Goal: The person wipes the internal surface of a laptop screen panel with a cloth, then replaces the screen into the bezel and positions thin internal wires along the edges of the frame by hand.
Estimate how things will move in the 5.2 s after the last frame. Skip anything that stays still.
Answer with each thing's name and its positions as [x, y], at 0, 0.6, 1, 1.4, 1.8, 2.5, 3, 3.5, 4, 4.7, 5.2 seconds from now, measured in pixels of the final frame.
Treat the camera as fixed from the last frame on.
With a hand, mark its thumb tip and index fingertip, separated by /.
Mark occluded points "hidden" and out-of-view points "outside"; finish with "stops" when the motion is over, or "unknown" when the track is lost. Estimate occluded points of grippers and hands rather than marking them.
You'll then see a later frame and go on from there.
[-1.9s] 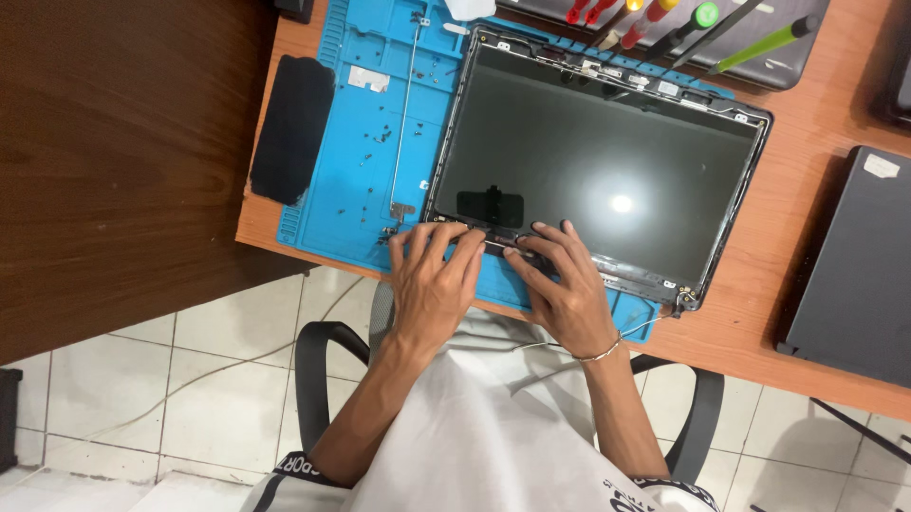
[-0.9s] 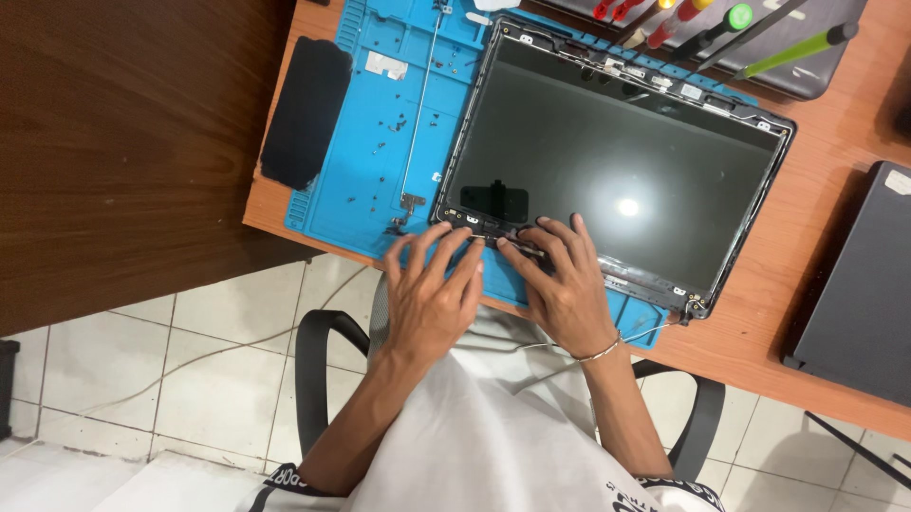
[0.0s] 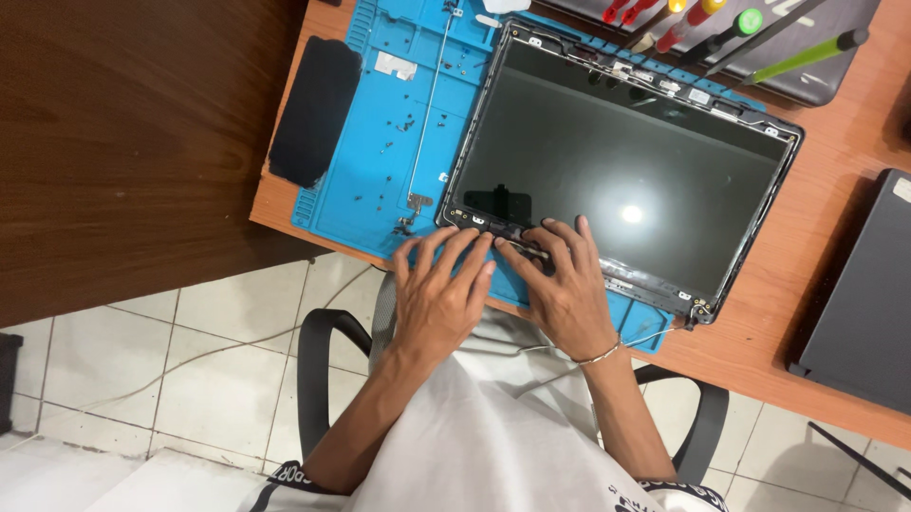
thin wire with black sleeved end: [494, 239] [484, 238] [484, 235] [486, 235] [484, 233] [459, 231] [451, 232] [451, 227] [450, 229] stops
left hand: [489, 267]/[485, 238] [471, 239]/[468, 233] [477, 234]/[470, 231] [482, 237]/[466, 238] [480, 231]/[466, 236] [453, 257]/[449, 229] [443, 261]/[443, 240] [446, 245]/[440, 230] [451, 253]/[449, 243] [452, 257]/[440, 253] [449, 253]/[434, 249]
right hand: [519, 286]/[503, 241] [535, 280]/[502, 240] [527, 279]/[497, 240] [529, 282]/[499, 239] [511, 294]/[493, 239] [510, 269]/[476, 228] [507, 268]/[474, 228] [504, 264]/[471, 223] [480, 264]/[461, 223] [493, 263]/[452, 223] [493, 260]/[449, 221]

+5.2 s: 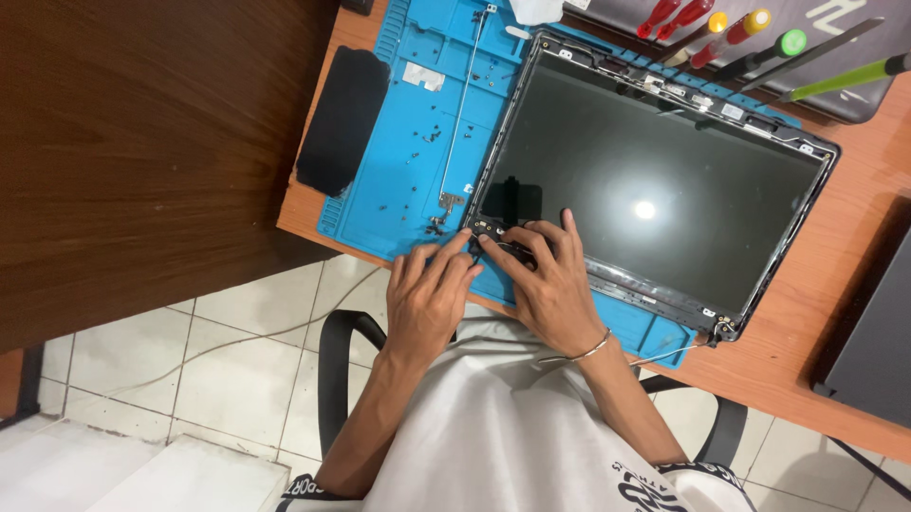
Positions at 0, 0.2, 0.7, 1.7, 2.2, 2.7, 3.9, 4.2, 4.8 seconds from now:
left hand: [481, 269]/[466, 265] [480, 264]/[466, 260] [480, 268]/[470, 257] [480, 249]/[474, 245] [483, 260]/[478, 256] [479, 256]/[465, 256] [485, 262]/[476, 254] [486, 259]/[475, 250] [479, 260]/[473, 257]

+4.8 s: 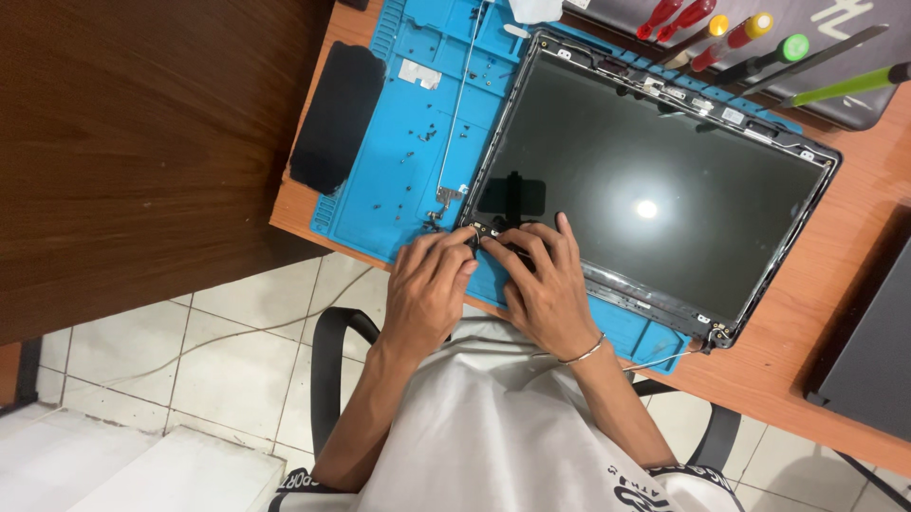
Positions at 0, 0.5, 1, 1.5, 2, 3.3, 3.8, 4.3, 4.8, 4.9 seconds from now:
left hand: [473, 262]/[468, 259] [457, 267]/[468, 256] [480, 264]/[474, 257] [465, 270]/[476, 261] [477, 273]/[480, 265] [481, 266]/[472, 256] [476, 264]/[466, 239] stops

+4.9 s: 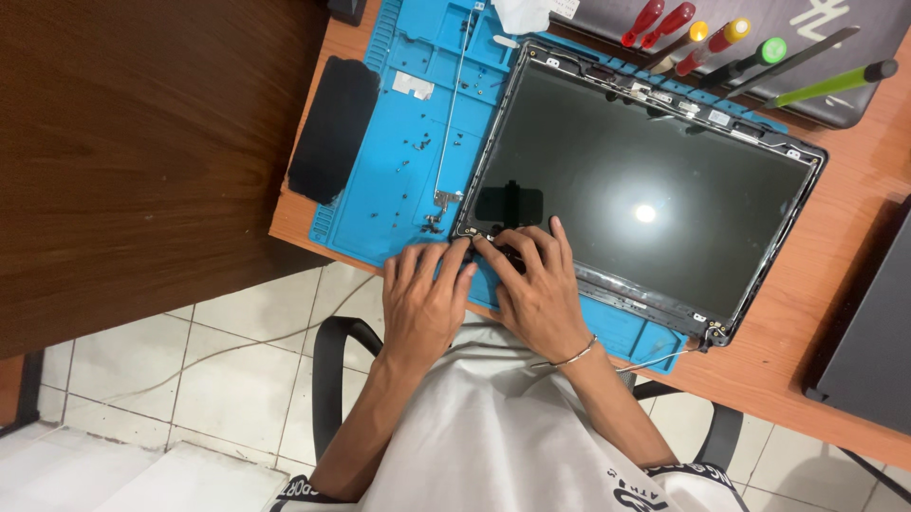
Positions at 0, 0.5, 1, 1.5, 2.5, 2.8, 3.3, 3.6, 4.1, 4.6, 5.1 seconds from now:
left hand: [474, 269]/[466, 239] [474, 269]/[470, 235] [467, 268]/[469, 238] [466, 279]/[462, 261] [467, 275]/[458, 240] [466, 271]/[464, 235] [440, 283]/[466, 234] [468, 273]/[470, 245] [466, 277]/[481, 245] [475, 276]/[479, 247] [475, 278]/[477, 250]
right hand: [510, 284]/[481, 238] [508, 283]/[488, 245] [509, 286]/[484, 248] [511, 287]/[481, 245] [505, 278]/[476, 238] [507, 279]/[478, 241] [517, 268]/[514, 246] [526, 281]/[514, 261] [535, 296]/[511, 263] [535, 296]/[506, 259] [546, 302]/[530, 273]

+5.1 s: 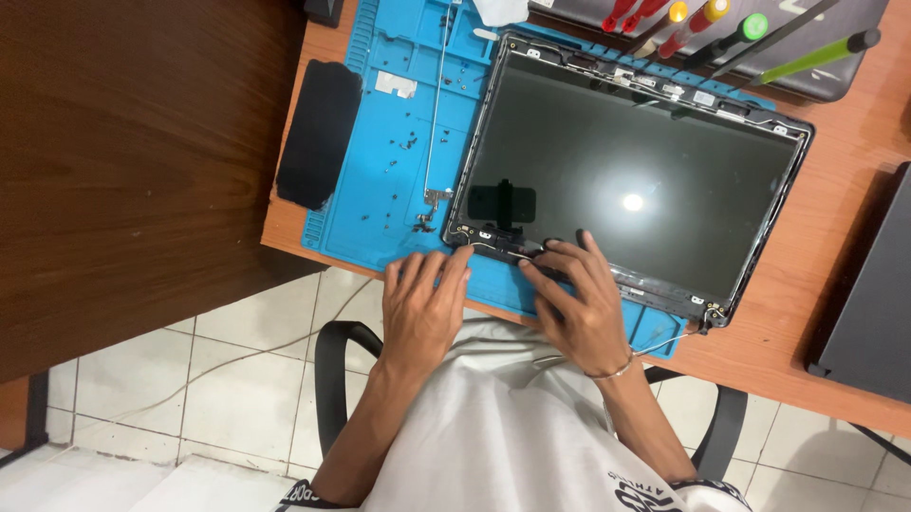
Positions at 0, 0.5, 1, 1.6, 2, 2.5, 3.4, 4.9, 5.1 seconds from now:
left hand: [468, 274]/[468, 246] [489, 285]/[502, 254] [500, 282]/[506, 252] [501, 282]/[507, 252] [482, 284]/[481, 250] [463, 276]/[453, 257] [444, 269]/[449, 250] [471, 283]/[464, 269] [472, 283]/[463, 279]
right hand: [541, 294]/[522, 265] [543, 291]/[525, 259] [543, 294]/[526, 258] [541, 295]/[525, 257] [534, 295]/[516, 253] [524, 293]/[504, 251] [507, 289]/[477, 244] stops

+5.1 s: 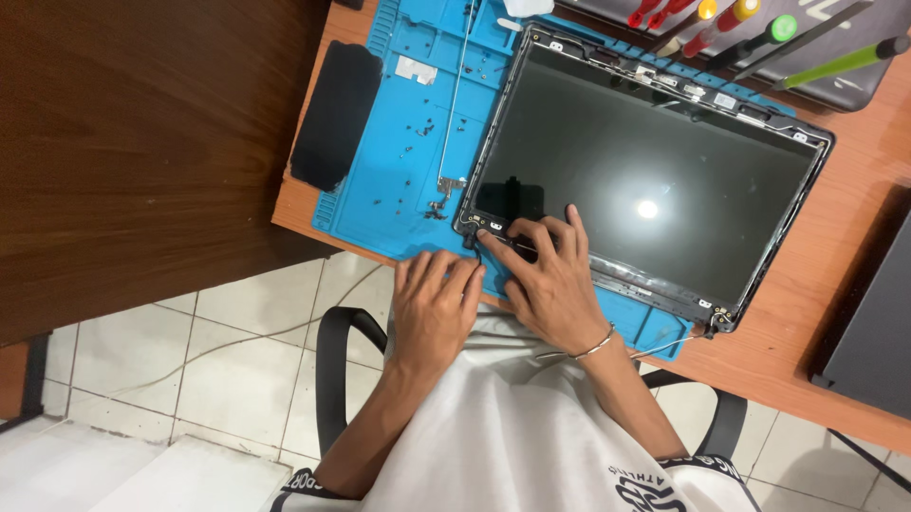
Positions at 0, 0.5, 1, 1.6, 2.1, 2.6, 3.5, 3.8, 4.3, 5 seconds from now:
thin wire with black sleeved end: [474, 246] [470, 244] [470, 237] [467, 239] [465, 241] [468, 242] [474, 239] [474, 239] [508, 242] hidden
left hand: [482, 272]/[473, 268] [464, 253]/[458, 231] [466, 248]/[465, 220] [444, 250]/[452, 221] [448, 252]/[453, 235] [478, 276]/[466, 277] [460, 249]/[461, 227] [463, 245]/[461, 224] [531, 286]/[542, 250] [573, 230]/[578, 208]
right hand: [514, 280]/[483, 234] [502, 274]/[480, 223] [502, 269]/[482, 222] [516, 266]/[486, 224] [518, 272]/[500, 251] [549, 277]/[541, 257] [576, 275]/[579, 259] [576, 277]/[581, 257] [593, 291]/[592, 275] [771, 300]/[786, 298]

